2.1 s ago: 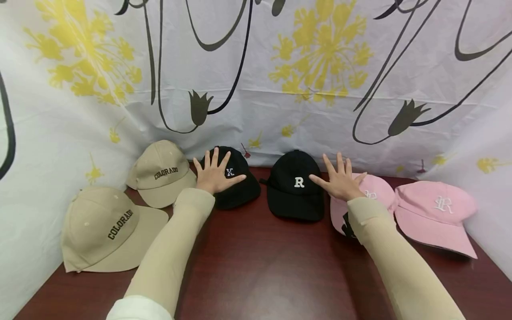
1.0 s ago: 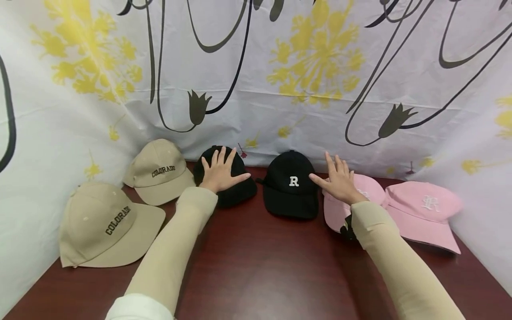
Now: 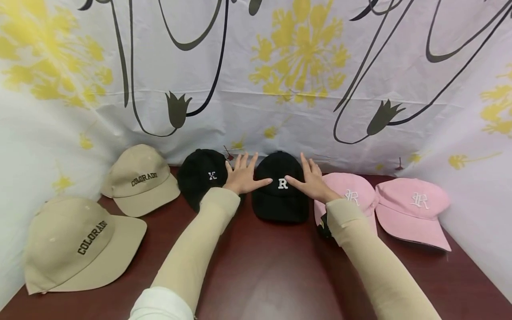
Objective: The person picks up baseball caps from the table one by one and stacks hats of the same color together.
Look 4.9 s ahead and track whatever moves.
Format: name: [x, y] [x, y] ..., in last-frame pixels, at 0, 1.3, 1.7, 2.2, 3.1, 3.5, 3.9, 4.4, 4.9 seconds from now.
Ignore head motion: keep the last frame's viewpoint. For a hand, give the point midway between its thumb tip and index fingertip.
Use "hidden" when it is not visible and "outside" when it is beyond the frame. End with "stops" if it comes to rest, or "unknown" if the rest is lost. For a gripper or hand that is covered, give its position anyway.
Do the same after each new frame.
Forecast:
black cap with white R: [280, 187] [279, 186] [280, 186] [279, 184] [277, 184] [277, 188] [278, 200] [276, 236] [271, 256]
left hand: [267, 165] [272, 177] [272, 177] [272, 173] [268, 171] unknown
right hand: [299, 165] [294, 181] [294, 180] [298, 173] [300, 174] [300, 179] [304, 193] [303, 225] [298, 249]

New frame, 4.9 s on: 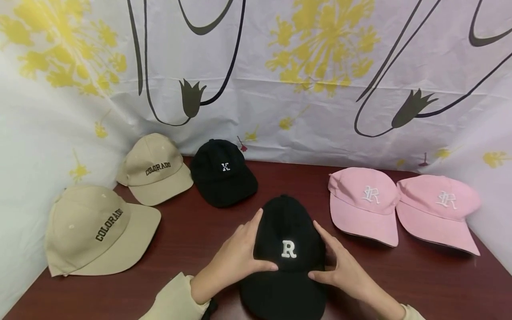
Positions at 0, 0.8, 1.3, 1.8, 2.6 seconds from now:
left hand: [275, 238] [264, 244] [260, 229] [248, 208] [221, 187]
right hand: [314, 248] [307, 251] [316, 240] [303, 211] [267, 183]

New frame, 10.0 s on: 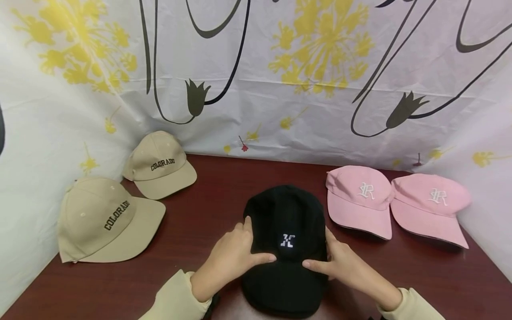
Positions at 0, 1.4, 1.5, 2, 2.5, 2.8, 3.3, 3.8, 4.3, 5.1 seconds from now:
left hand: [267, 238] [262, 250] [260, 248] [245, 220] [237, 209] [230, 204] [215, 199] [194, 200] [175, 208] [146, 220]
right hand: [314, 237] [308, 245] [309, 245] [323, 224] [309, 199] [293, 192] [273, 188] [253, 186] [234, 187] [195, 197]

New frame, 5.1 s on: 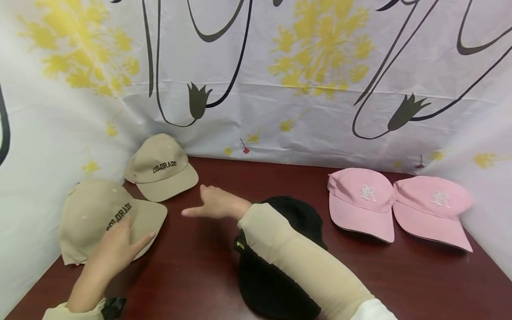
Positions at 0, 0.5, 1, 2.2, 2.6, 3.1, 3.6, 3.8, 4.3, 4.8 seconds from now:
beige COLORADO cap: [106, 220] [106, 220] [106, 220] [109, 214] [101, 215] [112, 215] [152, 204] [164, 204] [177, 219] [186, 242]
left hand: [147, 221] [122, 232] unknown
right hand: [196, 199] [173, 216] [164, 215] [149, 214] [147, 206] [153, 201] [191, 192] [204, 195] [215, 215] [220, 239]

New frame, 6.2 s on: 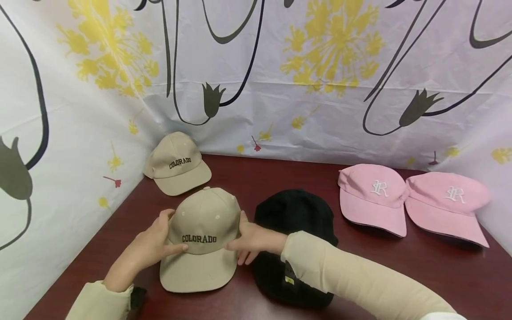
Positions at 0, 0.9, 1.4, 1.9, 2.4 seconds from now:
left hand: [185, 228] [185, 183] [183, 174] [179, 166] [176, 166]
right hand: [240, 226] [237, 176] [231, 165] [227, 154] [221, 154]

